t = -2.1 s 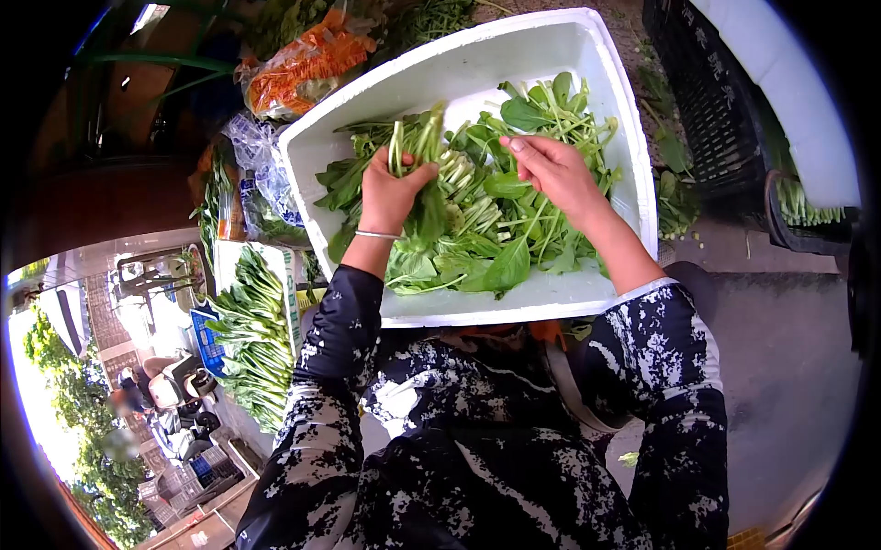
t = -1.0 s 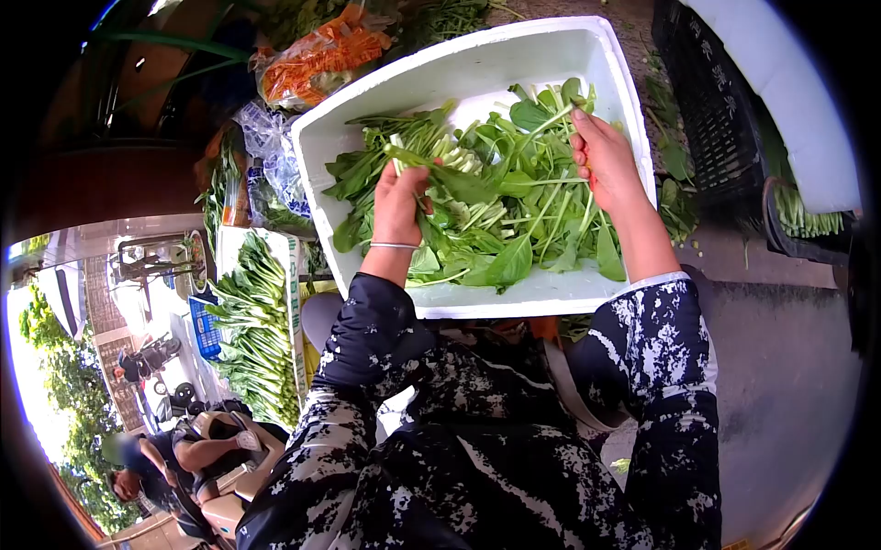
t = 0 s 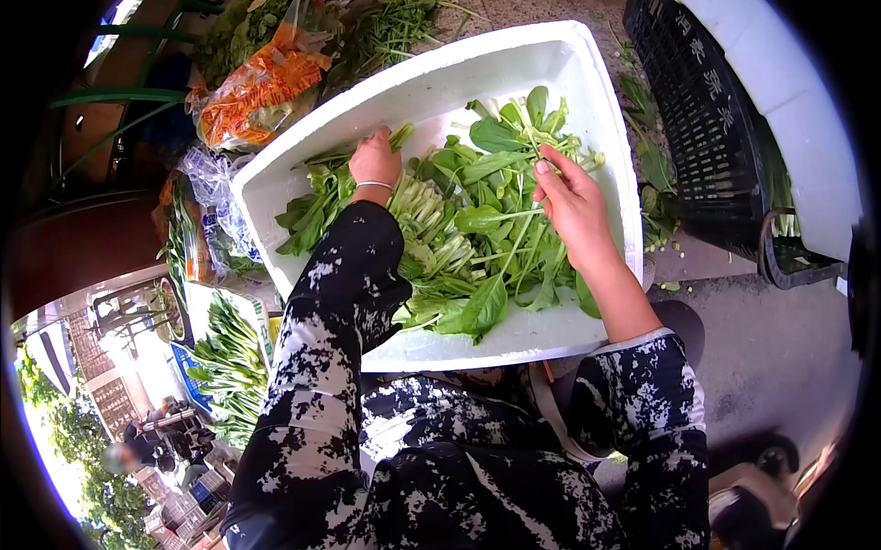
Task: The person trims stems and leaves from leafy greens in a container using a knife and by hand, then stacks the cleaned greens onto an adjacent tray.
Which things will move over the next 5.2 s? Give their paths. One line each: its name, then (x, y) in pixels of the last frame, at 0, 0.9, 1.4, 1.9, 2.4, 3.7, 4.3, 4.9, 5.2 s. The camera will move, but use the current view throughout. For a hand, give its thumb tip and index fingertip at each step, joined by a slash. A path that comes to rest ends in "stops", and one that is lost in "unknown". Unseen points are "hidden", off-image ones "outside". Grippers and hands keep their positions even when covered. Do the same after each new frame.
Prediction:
small knife with dark blade and orange handle: (538, 154) (447, 244) (473, 207) (483, 221) (508, 196) (478, 220) (437, 277) (436, 285) (441, 274)
bunch of leafy greens: (377, 151) (402, 271) (424, 266) (392, 240) (374, 182) (348, 283) (383, 315) (388, 316) (399, 312)
left hand: (392, 154)/(387, 139) (431, 272)/(429, 246) (450, 270)/(450, 245) (425, 244)/(411, 223) (399, 180)/(378, 158) (360, 280)/(342, 273) (408, 321)/(392, 316) (400, 314)/(382, 311) (408, 314)/(394, 305)
right hand: (538, 164)/(540, 149) (470, 261)/(449, 238) (481, 226)/(473, 211) (471, 238)/(478, 218) (489, 215)/(495, 202) (469, 233)/(469, 229) (449, 297)/(427, 261) (444, 311)/(425, 265) (448, 295)/(436, 258)

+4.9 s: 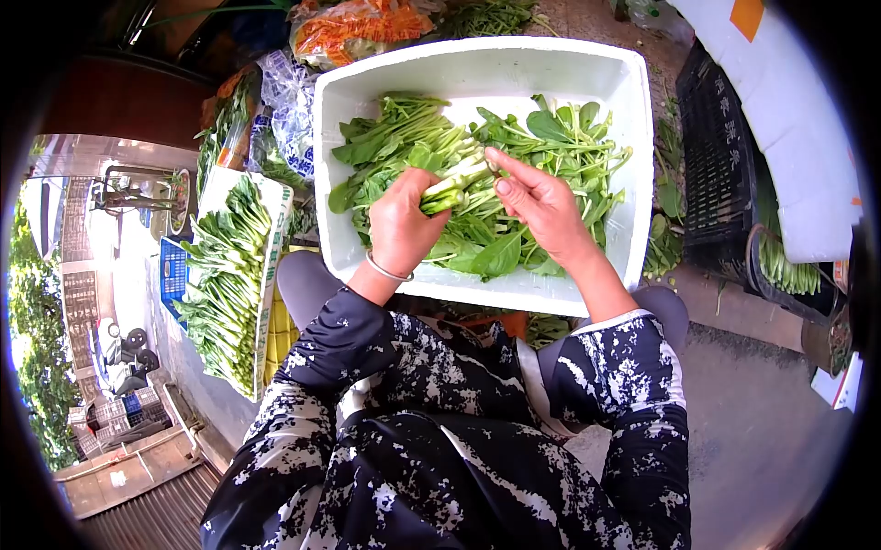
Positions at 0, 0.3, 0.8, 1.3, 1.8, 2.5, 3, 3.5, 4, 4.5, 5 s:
small knife with dark blade and orange handle: (496, 168) (498, 167) (497, 168) (500, 172) (552, 146) (553, 158) (536, 166) (603, 142) (565, 148) (576, 145) (572, 196)
bunch of leafy greens: (435, 197) (445, 198) (445, 199) (451, 201) (460, 198) (473, 215) (494, 226) (553, 226) (516, 235) (429, 235) (281, 247)
left hand: (444, 202)/(435, 187) (450, 206)/(446, 188) (445, 205)/(450, 190) (446, 207)/(457, 195) (458, 208)/(463, 193) (503, 210)/(501, 184) (525, 224)/(525, 203) (498, 202)/(495, 188) (542, 157)/(566, 180) (465, 164)/(482, 157) (272, 199)/(281, 190)
right hand: (498, 185)/(489, 155) (501, 180)/(496, 159) (497, 181)/(488, 162) (497, 182)/(494, 168) (542, 150)/(542, 145) (525, 159)/(524, 169) (505, 179)/(505, 176) (566, 156)/(566, 157) (530, 162)/(536, 168) (549, 138)/(549, 151) (555, 204)/(561, 208)

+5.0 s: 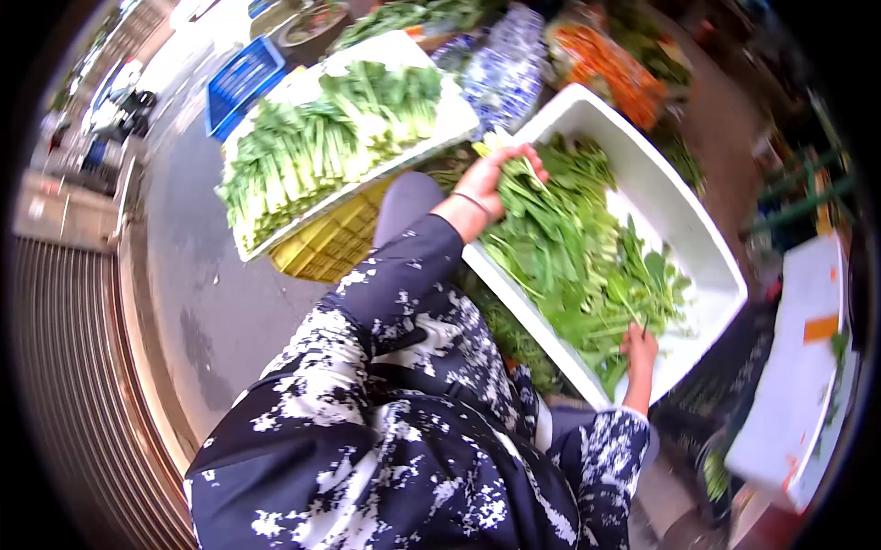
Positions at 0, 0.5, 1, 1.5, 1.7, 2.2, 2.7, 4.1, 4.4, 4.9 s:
small knife with dark blade and orange handle: (643, 329) hidden hidden hidden hidden hidden (400, 155) hidden (677, 334) (633, 300)
bunch of leafy greens: (533, 206) (376, 58) (357, 146) (351, 140) (350, 132) stops
single green leaf with stem: hidden hidden hidden hidden hidden hidden hidden (614, 217) (675, 323) (675, 323)
left hand: (520, 145)/(528, 146) (364, 37)/(370, 19) (337, 135)/(354, 131) (346, 138)/(358, 114) (373, 156)/(374, 129) (361, 169)/(364, 134) (323, 177)/(320, 165) (323, 170)/(333, 147) (396, 169)/(409, 149) (606, 189)/(615, 190)
right hand: (631, 324)/(628, 329) (621, 353)/(619, 356) (611, 357)/(609, 359) (599, 336)/(599, 338) (597, 339)/(599, 340) (601, 317)/(600, 318) (399, 149)/(398, 146) (547, 240)/(552, 238) (662, 327)/(668, 331) (632, 305)/(632, 298)

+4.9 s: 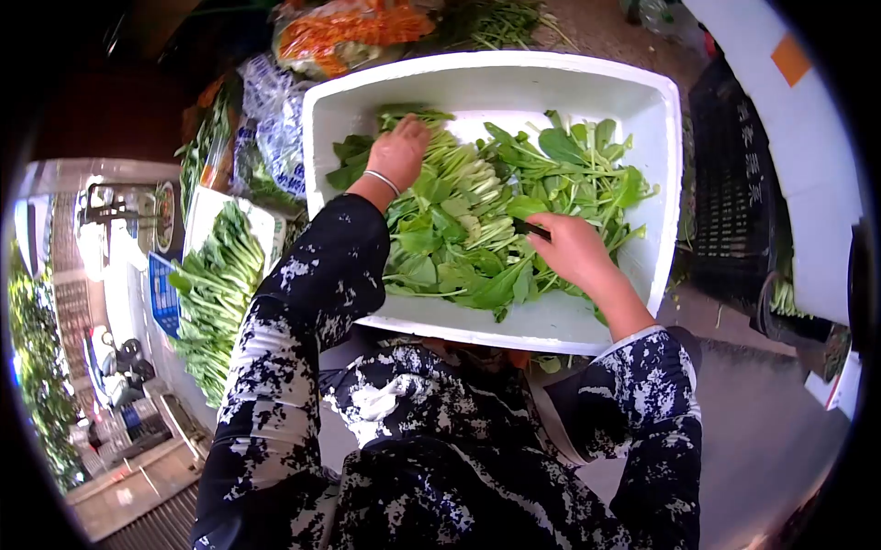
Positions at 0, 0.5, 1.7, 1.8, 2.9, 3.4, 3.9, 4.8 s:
small knife with dark blade and orange handle: (533, 230) (531, 218) (601, 150) (598, 148) (562, 172) (537, 211) (515, 245) (455, 206)
bunch of leafy greens: (379, 144) (387, 132) (366, 154) (371, 144) (416, 182) (403, 236) (370, 325) (342, 319)
left hand: (413, 146)/(425, 134) (417, 133)/(413, 128) (393, 157)/(374, 162) (398, 144)/(375, 141) (423, 211)/(411, 181) (422, 289)/(430, 238) (366, 335)/(365, 298) (349, 306)/(342, 284)
right hand: (533, 239)/(532, 226) (532, 229)/(536, 219) (597, 157)/(601, 155) (592, 158)/(596, 155) (557, 173)/(552, 181) (521, 224)/(525, 225) (506, 253)/(507, 251) (443, 217)/(446, 205)

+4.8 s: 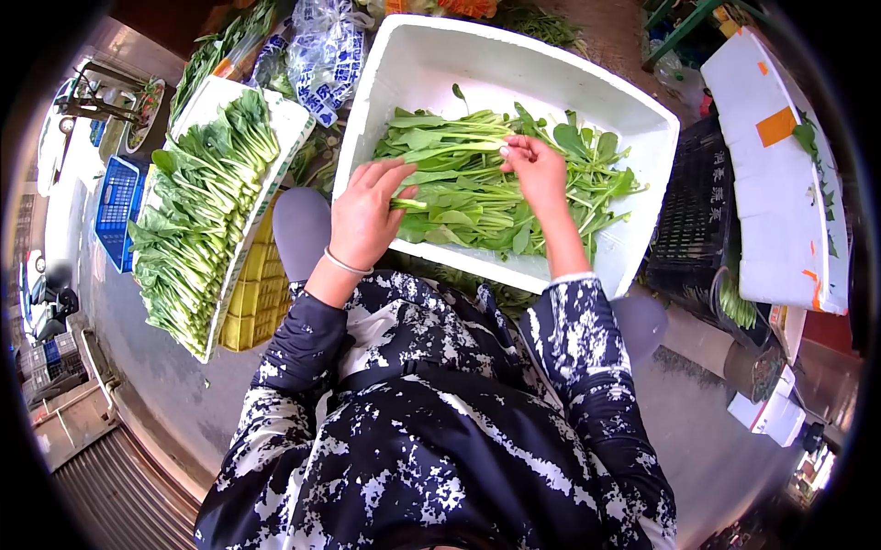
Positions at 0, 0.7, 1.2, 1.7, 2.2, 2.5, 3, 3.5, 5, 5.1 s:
small knife with dark blade and orange handle: (515, 144) (547, 235) (569, 232) (530, 160) (572, 195) (543, 199) (551, 209) hidden (535, 185) (536, 187)
bunch of leafy greens: (399, 205) (471, 261) (467, 277) (379, 246) (482, 202) (486, 206) (500, 212) (433, 173) (481, 178) (480, 180)
left hand: (406, 195)/(411, 171) (527, 251)/(530, 238) (515, 267)/(522, 268) (415, 201)/(417, 196) (514, 208)/(506, 185) (521, 217)/(508, 208) (531, 226)/(522, 214) (472, 155)/(457, 150) (509, 190)/(511, 155) (510, 193)/(509, 157)
right hand: (503, 150)/(505, 142) (556, 257)/(543, 217) (562, 246)/(551, 230) (519, 158)/(520, 168) (558, 195)/(542, 194) (548, 215)/(535, 188) (555, 222)/(542, 200) (556, 195)/(563, 191) (529, 200)/(535, 169) (532, 199)/(538, 170)

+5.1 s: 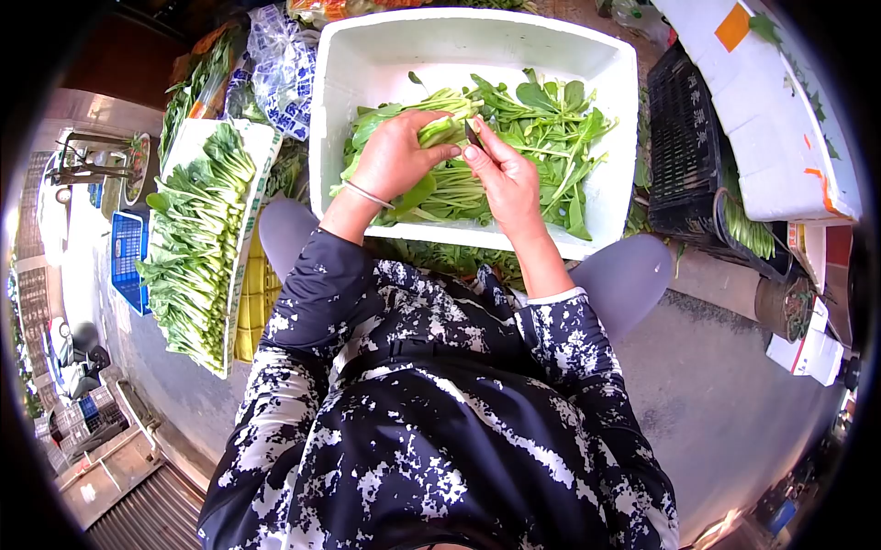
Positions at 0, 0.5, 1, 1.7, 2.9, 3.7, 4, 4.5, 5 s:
small knife with dark blade and orange handle: (472, 136) (489, 156) (534, 168) (486, 161) hidden (487, 163) (495, 156) (475, 160) (494, 146)
bunch of leafy greens: (420, 146) (433, 168) (431, 173) (431, 174) (352, 184) (307, 182) (328, 169) (393, 162) (392, 164)
left hand: (451, 150)/(443, 117) (468, 177)/(454, 145) (458, 182)/(451, 158) (455, 190)/(451, 165) (332, 132)/(357, 117) (320, 141)/(314, 134) (366, 166)/(349, 145) (430, 170)/(413, 152) (424, 179)/(414, 146)
right hand: (466, 148)/(473, 121) (486, 172)/(485, 156) (528, 177)/(535, 164) (488, 170)/(484, 151) (563, 149)/(573, 151) (480, 174)/(481, 162) (472, 164)/(477, 157) (479, 149)/(454, 151) (495, 153)/(482, 143)

